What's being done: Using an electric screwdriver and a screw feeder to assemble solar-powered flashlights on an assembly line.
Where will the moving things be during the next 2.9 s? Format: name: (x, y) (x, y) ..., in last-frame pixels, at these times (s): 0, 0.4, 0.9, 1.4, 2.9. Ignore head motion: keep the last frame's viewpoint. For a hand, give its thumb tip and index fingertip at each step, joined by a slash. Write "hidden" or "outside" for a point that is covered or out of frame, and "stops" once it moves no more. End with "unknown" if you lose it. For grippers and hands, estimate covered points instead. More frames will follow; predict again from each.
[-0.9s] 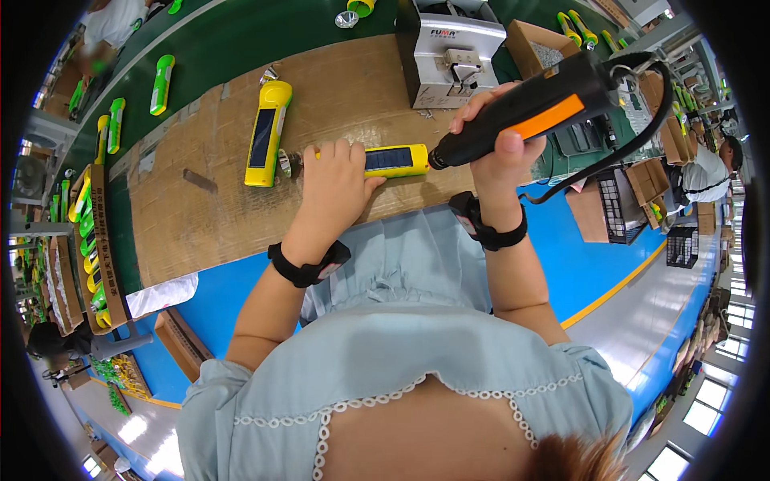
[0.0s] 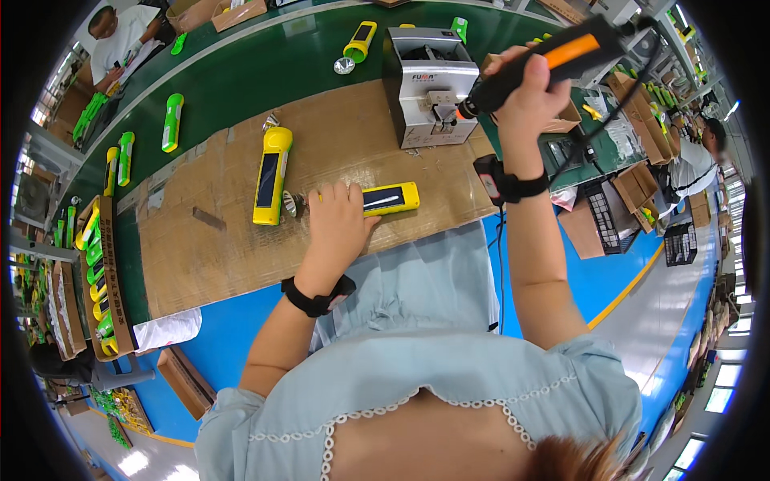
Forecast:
black and orange electric screwdriver: (541, 67) (498, 43) (509, 118) (456, 110) (500, 105)
yellow solar flashlight: (365, 201) (365, 208) (365, 207) (362, 202) (381, 196)
right hand: (532, 57)/(529, 53) (471, 37)/(478, 42) (501, 134)/(479, 97) (442, 129)/(429, 109) (518, 113)/(468, 81)

